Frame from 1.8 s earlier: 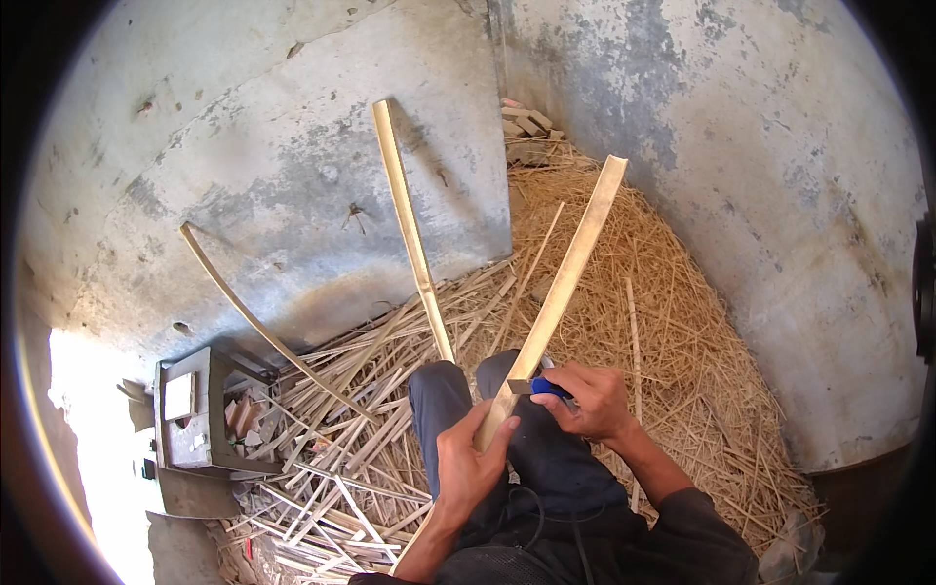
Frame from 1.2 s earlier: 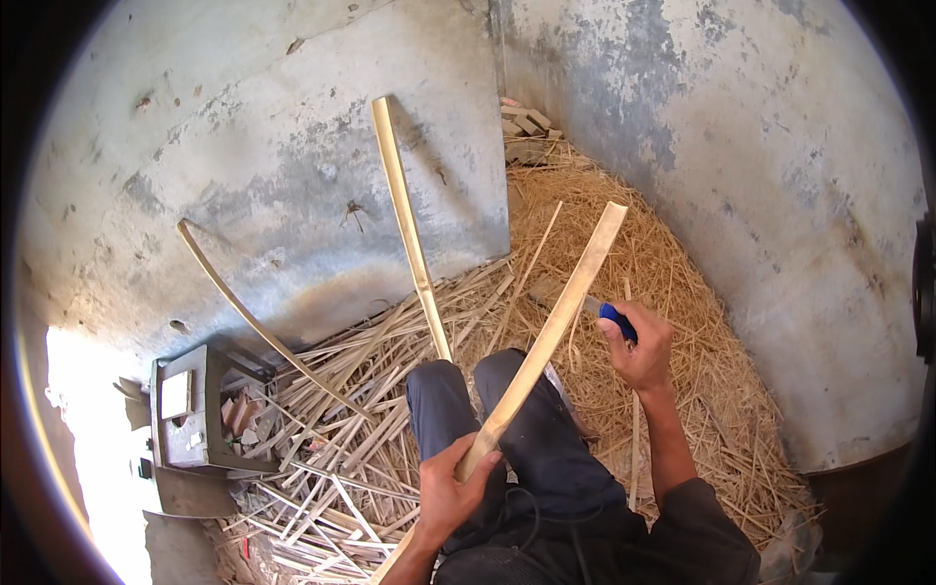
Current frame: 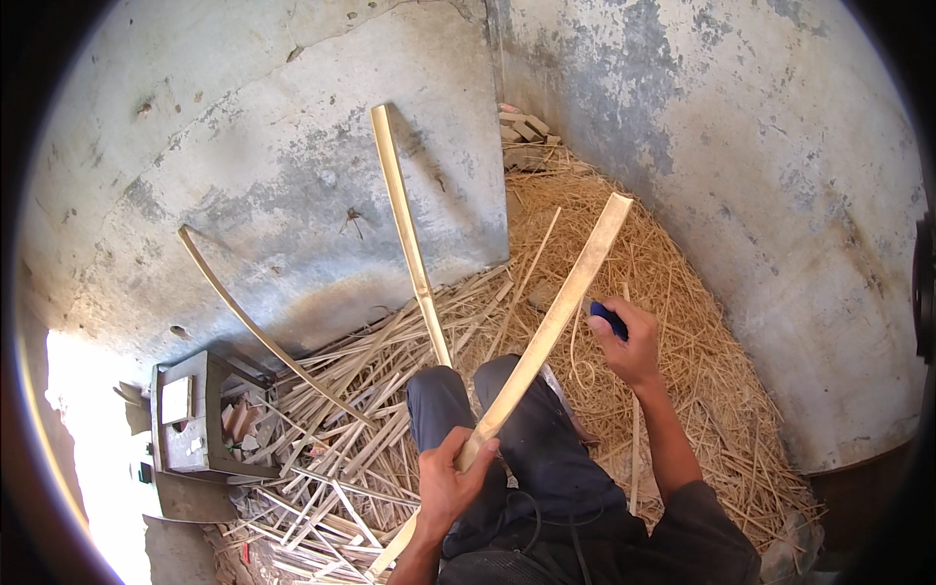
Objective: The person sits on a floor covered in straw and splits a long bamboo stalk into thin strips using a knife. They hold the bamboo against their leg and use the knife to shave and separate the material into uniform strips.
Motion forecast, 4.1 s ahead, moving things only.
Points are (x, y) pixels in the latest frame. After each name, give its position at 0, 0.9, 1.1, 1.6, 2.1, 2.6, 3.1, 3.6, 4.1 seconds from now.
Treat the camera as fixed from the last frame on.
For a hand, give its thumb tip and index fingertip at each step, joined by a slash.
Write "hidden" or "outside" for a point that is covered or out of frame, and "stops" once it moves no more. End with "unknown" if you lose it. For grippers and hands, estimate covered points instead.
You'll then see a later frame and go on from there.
wide split bamboo strip: (524, 374) (528, 382) (530, 380) (515, 398) (518, 364) (539, 344) (536, 344) (535, 343) (515, 383)
blue utility knife: (604, 314) (600, 317) (601, 314) (696, 240) (586, 348) (537, 394) (542, 389) (540, 390) (601, 318)
left hand: (494, 439)/(479, 444) (500, 447)/(480, 449) (501, 449)/(482, 452) (480, 472)/(465, 477) (503, 422)/(479, 420) (521, 418)/(487, 411) (521, 418)/(491, 416) (516, 425)/(490, 421) (498, 443)/(477, 441)
right hand: (588, 321)/(598, 310) (585, 326)/(595, 308) (586, 323)/(596, 306) (682, 231)/(683, 235) (574, 351)/(583, 335) (524, 406)/(534, 384) (529, 401)/(541, 380) (529, 399)/(546, 378) (587, 325)/(597, 311)

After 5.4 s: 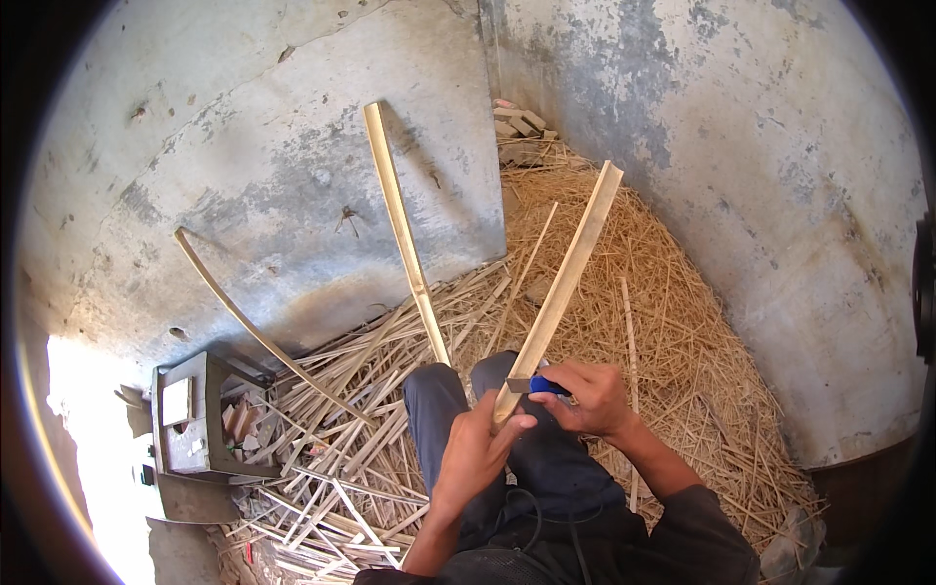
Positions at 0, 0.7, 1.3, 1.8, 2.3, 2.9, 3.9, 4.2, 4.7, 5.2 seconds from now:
wide split bamboo strip: (544, 328) (535, 331) (529, 378) (524, 362) (536, 339) (533, 339) (515, 362) (532, 336) stops
blue utility knife: (543, 385) (539, 380) (609, 292) (635, 279) (539, 388) (539, 387) (581, 344) (538, 391) stops
left hand: (529, 410)/(515, 400) (510, 402)/(507, 409) (501, 447)/(497, 462) (488, 437)/(484, 463) (505, 417)/(504, 438) (506, 417)/(506, 426) (493, 434)/(490, 452) (510, 420)/(506, 422) (510, 418)/(504, 422) (502, 429)/(494, 438)
right hand: (529, 398)/(543, 377) (529, 392)/(544, 372) (599, 289)/(604, 279) (624, 278)/(624, 274) (526, 400)/(539, 377) (524, 400)/(541, 379) (567, 349)/(575, 333) (523, 404)/(539, 382) (520, 405)/(538, 384) (528, 392)/(546, 371)

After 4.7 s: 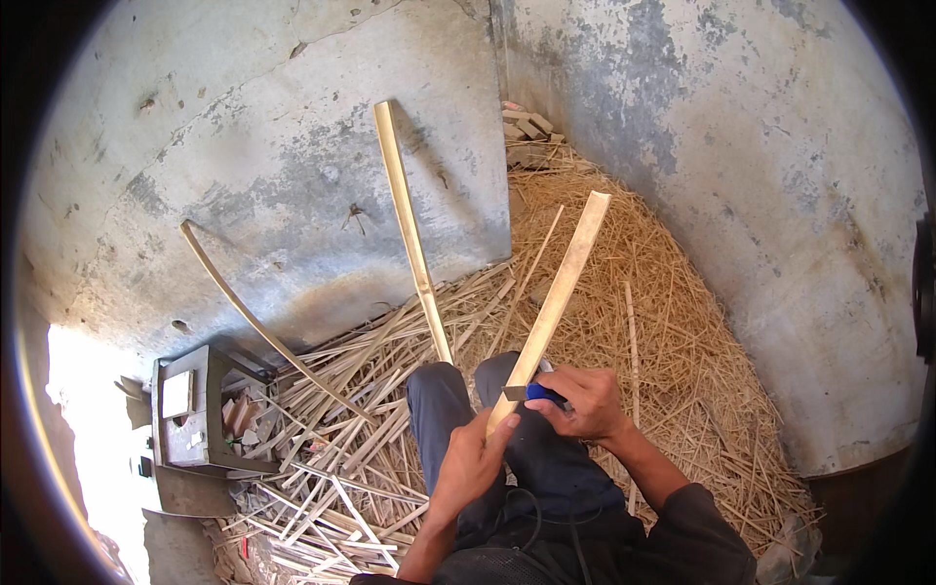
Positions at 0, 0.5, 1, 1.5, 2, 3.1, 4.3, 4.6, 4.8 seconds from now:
wide split bamboo strip: (537, 339) (533, 341) (530, 377) (505, 365) (550, 346) (543, 326) (527, 336) (520, 336) (517, 353)
blue utility knife: (538, 392) (536, 389) (602, 302) (670, 259) (591, 316) (537, 389) (537, 379) (531, 376) (563, 343)
left hand: (514, 418)/(507, 421) (505, 429)/(497, 438) (499, 457)/(491, 466) (476, 440)/(475, 470) (514, 415)/(516, 432) (517, 417)/(504, 390) (503, 417)/(483, 395) (497, 417)/(476, 397) (493, 430)/(475, 410)
right hand: (524, 405)/(542, 385) (532, 392)/(550, 372) (591, 308)/(598, 293) (651, 256)/(645, 257) (557, 326)/(547, 324) (526, 404)/(539, 380) (528, 392)/(544, 371) (522, 388)/(538, 369) (564, 333)/(574, 321)

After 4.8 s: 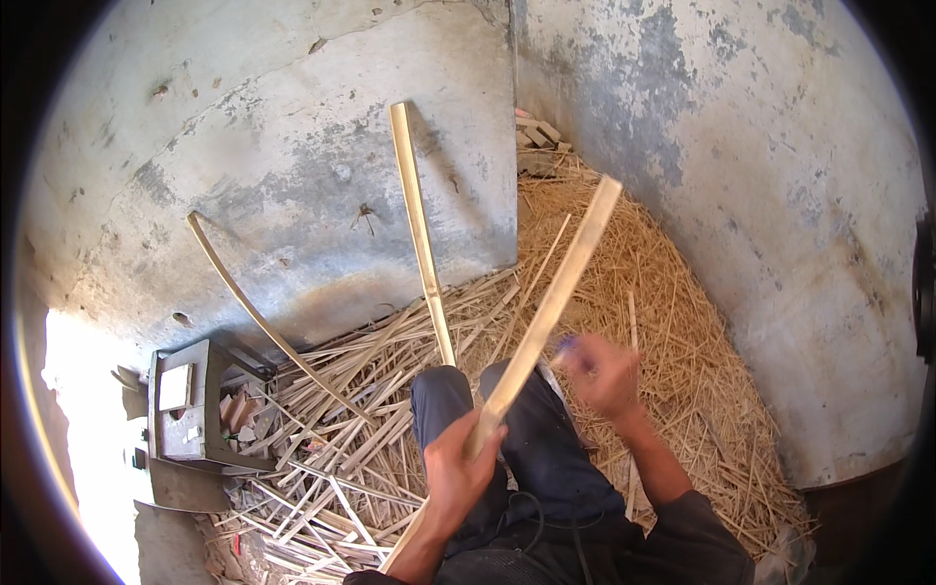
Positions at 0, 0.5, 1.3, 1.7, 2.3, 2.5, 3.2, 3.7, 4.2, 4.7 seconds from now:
wide split bamboo strip: (525, 358) (516, 353) (529, 343) (525, 351) (513, 342) (525, 338) (526, 342) (517, 345) (492, 386) (524, 340)
blue utility knife: (570, 350) (546, 383) (538, 389) (573, 349) (535, 394) (527, 400) (529, 398) (524, 394) (636, 275) (527, 397)
left hand: (500, 434)/(481, 414) (499, 432)/(476, 409) (508, 422)/(488, 407) (502, 433)/(483, 418) (494, 429)/(484, 411) (506, 428)/(493, 407) (505, 427)/(500, 413) (495, 435)/(491, 421) (472, 469)/(476, 462) (495, 426)/(500, 414)
right hand: (572, 339)/(582, 328) (536, 394)/(546, 374) (523, 401)/(537, 381) (573, 337)/(581, 326) (524, 406)/(536, 384) (516, 414)/(527, 390) (517, 410)/(531, 390) (516, 407)/(531, 386) (626, 272)/(627, 272) (514, 411)/(524, 388)

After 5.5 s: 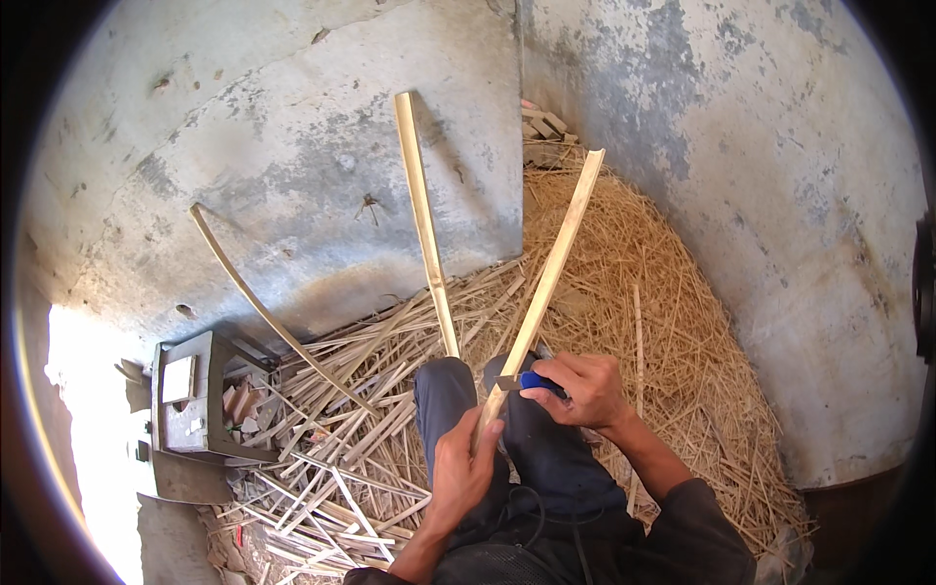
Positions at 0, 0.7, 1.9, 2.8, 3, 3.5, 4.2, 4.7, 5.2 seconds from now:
wide split bamboo strip: (526, 333) (523, 341) (529, 341) (553, 338) (556, 335) (553, 328) (540, 379) (522, 362) (540, 332)
blue utility knife: (532, 382) (546, 356) (629, 310) (580, 370) (559, 388) (556, 385) (649, 261) (590, 345) (540, 391)
left hand: (499, 422)/(494, 411) (494, 428)/(490, 418) (505, 425)/(490, 417) (524, 413)/(512, 409) (524, 412)/(515, 407) (519, 415)/(514, 414) (500, 461)/(495, 467) (497, 431)/(486, 435) (513, 419)/(494, 419)
right hand: (522, 393)/(538, 373) (532, 370)/(549, 351) (606, 311)/(604, 296) (565, 377)/(565, 363) (543, 402)/(556, 379) (540, 402)/(557, 379) (643, 252)/(644, 246) (575, 347)/(583, 331) (527, 403)/(540, 381)

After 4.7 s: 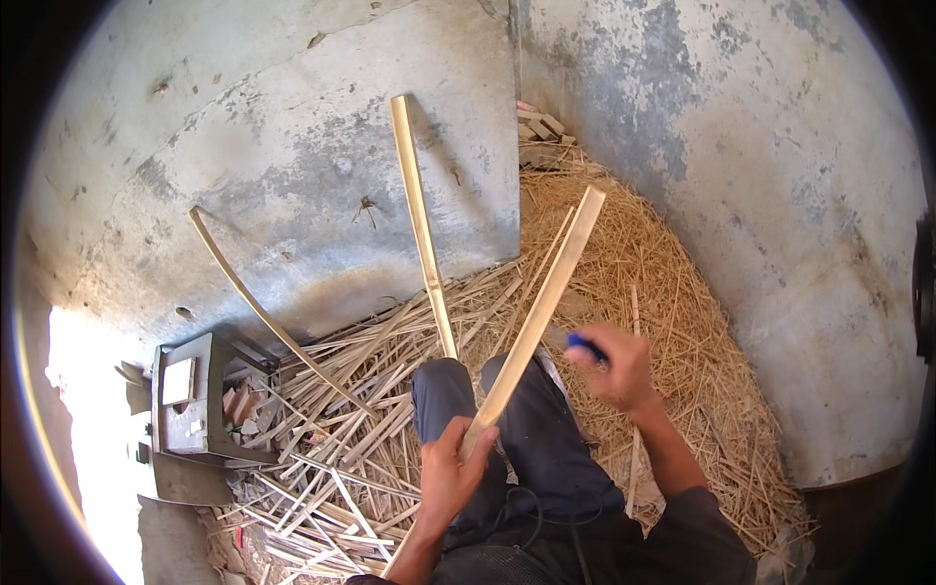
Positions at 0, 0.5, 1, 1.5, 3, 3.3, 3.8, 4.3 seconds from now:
wide split bamboo strip: (516, 363) (534, 333) (526, 338) (516, 341) (211, 458) (254, 386) (426, 343) (511, 317)
blue utility knife: (584, 345) (535, 391) (535, 384) (528, 384) (670, 301) (639, 318) (639, 346) (705, 334)
left hand: (492, 431)/(481, 436) (508, 419)/(489, 419) (500, 421)/(487, 425) (492, 428)/(476, 433) (107, 451)/(128, 441) (130, 505)/(148, 478) (352, 350)/(394, 332) (476, 438)/(470, 404)
right hand: (568, 347)/(577, 331) (522, 404)/(535, 381) (522, 399)/(537, 376) (519, 393)/(536, 372) (656, 296)/(655, 294) (622, 314)/(622, 301) (642, 315)/(623, 304) (715, 302)/(704, 301)

